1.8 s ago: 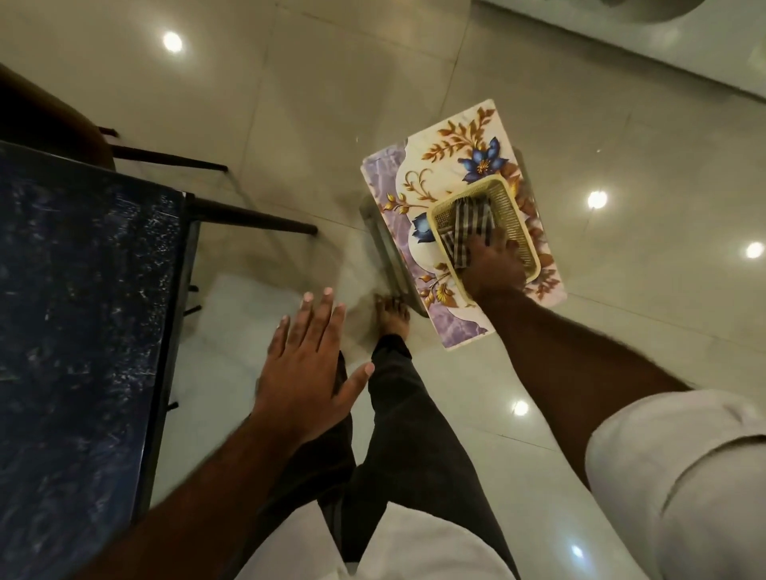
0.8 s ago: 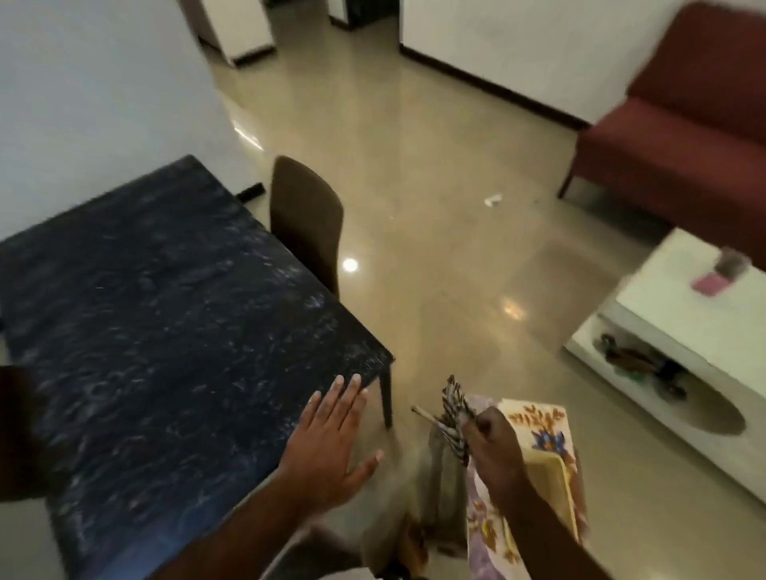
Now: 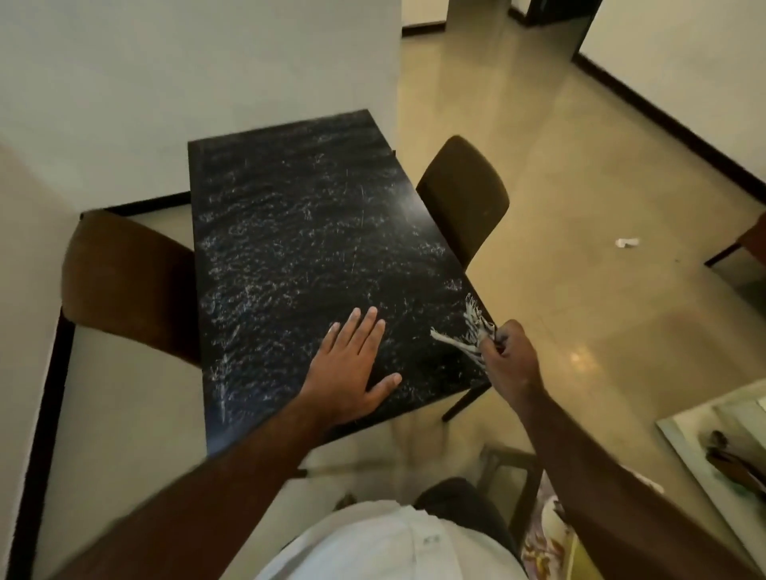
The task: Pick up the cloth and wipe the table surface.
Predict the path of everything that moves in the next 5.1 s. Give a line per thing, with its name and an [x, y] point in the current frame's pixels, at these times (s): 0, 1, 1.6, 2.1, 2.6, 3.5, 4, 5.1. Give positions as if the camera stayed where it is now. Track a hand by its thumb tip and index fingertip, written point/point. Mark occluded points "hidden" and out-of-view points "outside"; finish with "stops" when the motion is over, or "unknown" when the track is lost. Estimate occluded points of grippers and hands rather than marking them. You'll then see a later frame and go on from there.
striped fringed cloth: [472, 334] [464, 340] [462, 329] [473, 332] [449, 360] [429, 345] [413, 363] [346, 406]
left hand: [397, 372]/[378, 319] [441, 373]/[412, 338] [432, 388]/[411, 348] [416, 389]/[388, 350] [407, 397]/[381, 352] [361, 409]/[333, 365] [338, 416]/[316, 365] [321, 422]/[305, 368]
right hand: [485, 338]/[496, 348] [450, 371]/[459, 331] [446, 356]/[459, 323] [456, 360]/[470, 325] [439, 397]/[443, 353] [404, 375]/[427, 340] [391, 395]/[411, 357] [330, 446]/[342, 400]

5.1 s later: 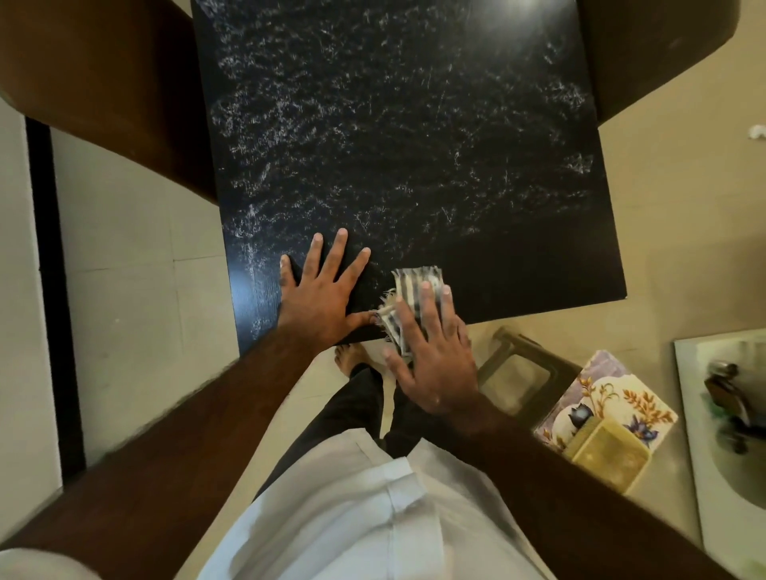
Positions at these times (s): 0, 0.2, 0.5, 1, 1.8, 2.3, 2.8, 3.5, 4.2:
striped fringed cloth: [410, 305] [458, 269] [378, 279] [383, 276] [327, 313] [317, 301] [256, 273] [296, 243] [337, 234]
left hand: [376, 314]/[362, 244] [376, 313]/[351, 252] [364, 326]/[344, 261] [418, 292]/[399, 247] [359, 320]/[331, 280] [352, 307]/[323, 265] [288, 265]/[249, 236] [329, 241]/[293, 207] [369, 235]/[338, 197]
right hand: [387, 346]/[406, 296] [420, 301]/[456, 261] [348, 320]/[369, 272] [443, 274]/[464, 234] [426, 283]/[446, 237] [396, 290]/[411, 240] [391, 290]/[409, 239] [414, 278]/[442, 232] [431, 271]/[461, 226]

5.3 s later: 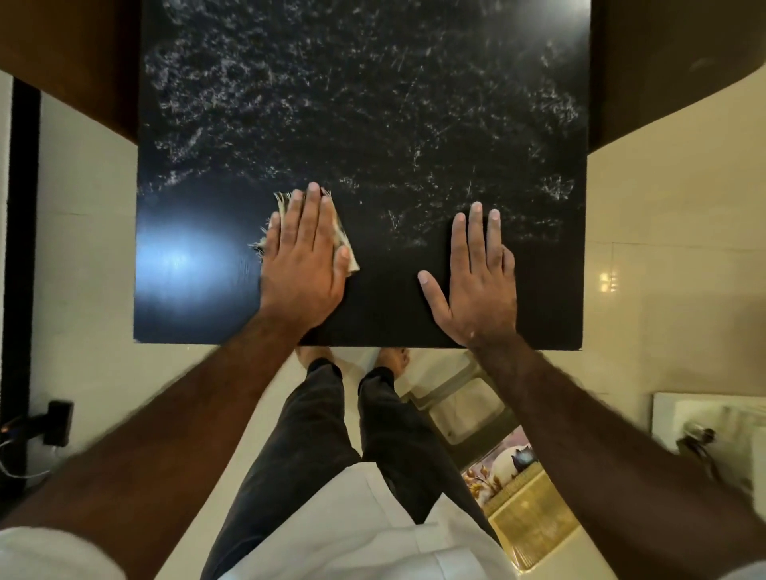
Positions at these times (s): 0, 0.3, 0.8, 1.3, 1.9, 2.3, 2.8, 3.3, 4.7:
striped fringed cloth: [306, 232] [401, 233] [395, 209] [449, 230] [524, 202] [542, 237] [499, 219] [466, 180] [332, 160]
left hand: [342, 245]/[319, 193] [437, 253]/[428, 198] [430, 225]/[414, 172] [405, 238]/[388, 187] [399, 242]/[385, 188] [398, 241]/[385, 188] [399, 240]/[385, 188] [397, 242]/[385, 190] [275, 230]/[257, 178]
right hand: [428, 266]/[469, 215] [457, 253]/[501, 207] [484, 254]/[535, 211] [445, 245]/[486, 197] [493, 211]/[535, 180] [510, 247]/[553, 215] [474, 233]/[507, 193] [436, 195]/[470, 156] [303, 177]/[334, 138]

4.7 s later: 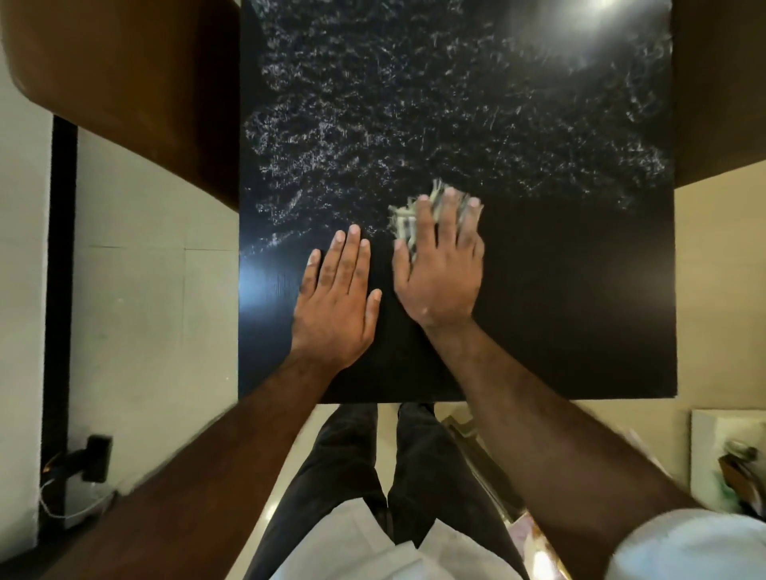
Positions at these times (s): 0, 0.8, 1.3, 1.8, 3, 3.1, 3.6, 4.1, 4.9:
striped fringed cloth: [433, 220] [355, 240] [341, 216] [330, 217] [247, 192] [252, 175] [258, 211] [364, 196] [488, 222]
left hand: [375, 288]/[357, 238] [321, 297]/[304, 246] [300, 293]/[281, 244] [388, 245]/[373, 191] [301, 207]/[273, 158] [309, 187]/[277, 140] [313, 230]/[290, 180] [419, 219]/[404, 168] [332, 230]/[301, 187]
right hand: [405, 237]/[434, 197] [333, 261]/[350, 217] [315, 234]/[340, 194] [426, 234]/[453, 199] [426, 233]/[454, 200] [425, 233]/[453, 201] [428, 234]/[455, 202] [439, 232]/[464, 200] [460, 239]/[491, 196]

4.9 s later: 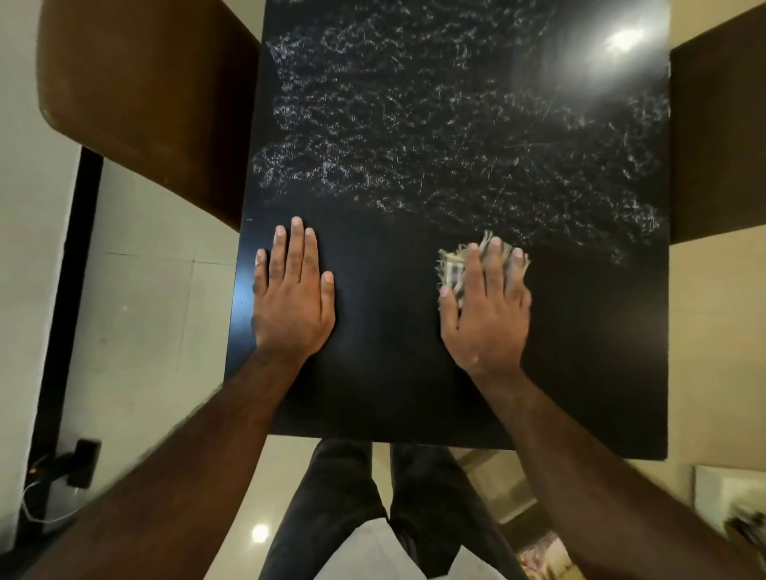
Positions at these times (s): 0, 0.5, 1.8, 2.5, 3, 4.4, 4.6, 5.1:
striped fringed cloth: [479, 270] [379, 254] [545, 261] [535, 252] [548, 232] [360, 199] [288, 200] [280, 201]
left hand: [325, 267]/[300, 224] [325, 271]/[301, 225] [439, 276]/[424, 228] [439, 275]/[426, 226] [437, 274]/[424, 226] [277, 260]/[252, 216] [235, 245]/[221, 210] [335, 222]/[325, 174]
right hand: [451, 284]/[484, 245] [362, 281]/[372, 234] [521, 278]/[548, 237] [512, 267]/[537, 227] [519, 243]/[550, 209] [332, 213]/[365, 180] [260, 216]/[288, 178] [369, 234]/[402, 201]

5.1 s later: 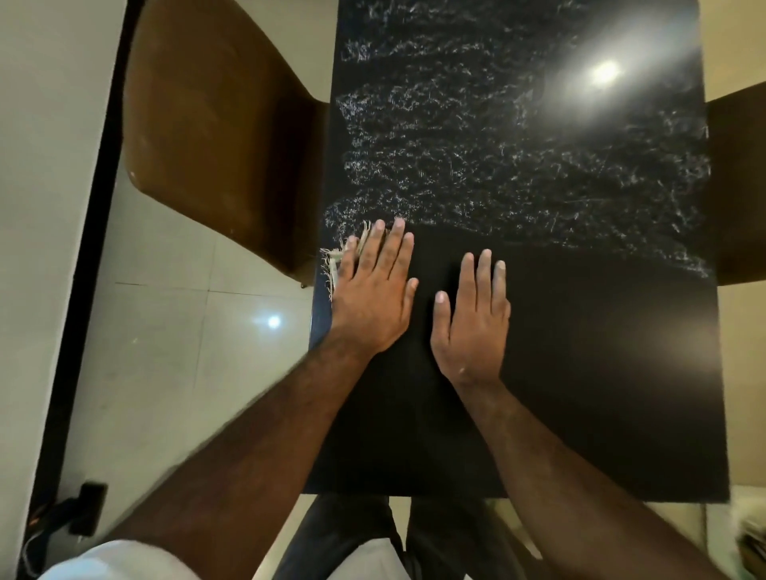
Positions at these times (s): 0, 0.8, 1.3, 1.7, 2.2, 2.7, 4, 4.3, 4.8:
striped fringed cloth: [357, 257] [297, 243] [298, 349] [240, 503] outside outside outside outside outside
left hand: [413, 278]/[401, 230] [304, 252]/[290, 239] [323, 403]/[285, 339] [230, 551]/[219, 502] outside outside outside outside outside
right hand: [448, 290]/[479, 258] [440, 290]/[472, 260] [395, 411]/[419, 358] [383, 554]/[417, 479] outside/[188, 539] outside outside outside outside

